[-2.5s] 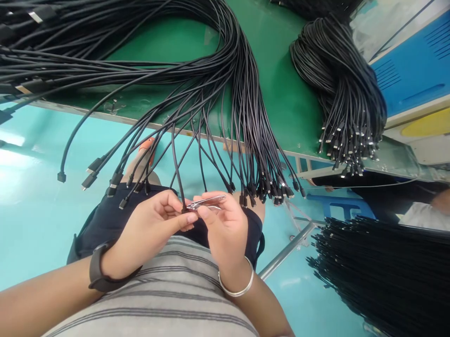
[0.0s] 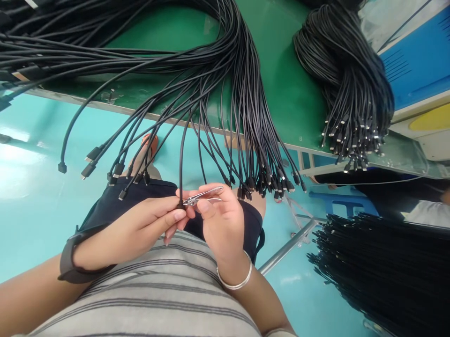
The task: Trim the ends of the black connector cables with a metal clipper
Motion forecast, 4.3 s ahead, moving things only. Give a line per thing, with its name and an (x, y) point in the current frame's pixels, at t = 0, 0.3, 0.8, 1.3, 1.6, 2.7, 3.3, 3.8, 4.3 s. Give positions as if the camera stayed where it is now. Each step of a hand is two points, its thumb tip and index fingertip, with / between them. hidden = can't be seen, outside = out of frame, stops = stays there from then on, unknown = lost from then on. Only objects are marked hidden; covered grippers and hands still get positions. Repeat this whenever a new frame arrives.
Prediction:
metal clipper: (201, 197) (202, 195) (205, 195) (200, 198) (201, 197) (184, 181) (189, 178) (174, 166) (200, 184)
small bunch of black cables: (139, 133) (139, 133) (139, 133) (139, 133) (139, 133) (143, 137) (158, 146) (156, 152) (159, 140)
left hand: (184, 211)/(179, 231) (185, 213)/(179, 233) (190, 215)/(183, 230) (191, 211)/(180, 224) (194, 208)/(182, 221) (149, 161)/(153, 164) (175, 187)/(165, 194) (171, 198)/(172, 202) (186, 190)/(170, 191)
right hand: (199, 200)/(202, 192) (199, 198)/(202, 191) (204, 194)/(205, 189) (195, 200)/(201, 194) (194, 200)/(200, 193) (179, 183)/(178, 176) (181, 175)/(183, 174) (166, 166)/(168, 162) (195, 186)/(202, 177)

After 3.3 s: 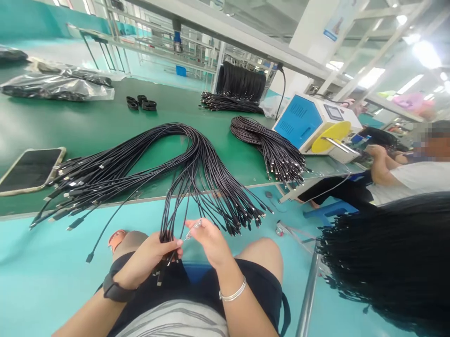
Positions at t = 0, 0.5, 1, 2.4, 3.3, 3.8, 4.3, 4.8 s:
metal clipper: (193, 229) (184, 224) (201, 229) (199, 227) (226, 216) (199, 233) stops
left hand: (185, 241)/(178, 250) (186, 245)/(185, 252) (194, 237)/(183, 243) (189, 236)/(186, 245) (187, 243)/(187, 242) (191, 243)/(187, 249) (192, 243)/(190, 250) (192, 242)/(192, 252)
right hand: (189, 228)/(189, 228) (180, 225)/(180, 223) (199, 230)/(201, 225) (197, 225)/(198, 224) (220, 218)/(220, 217) (197, 232)/(199, 230) stops

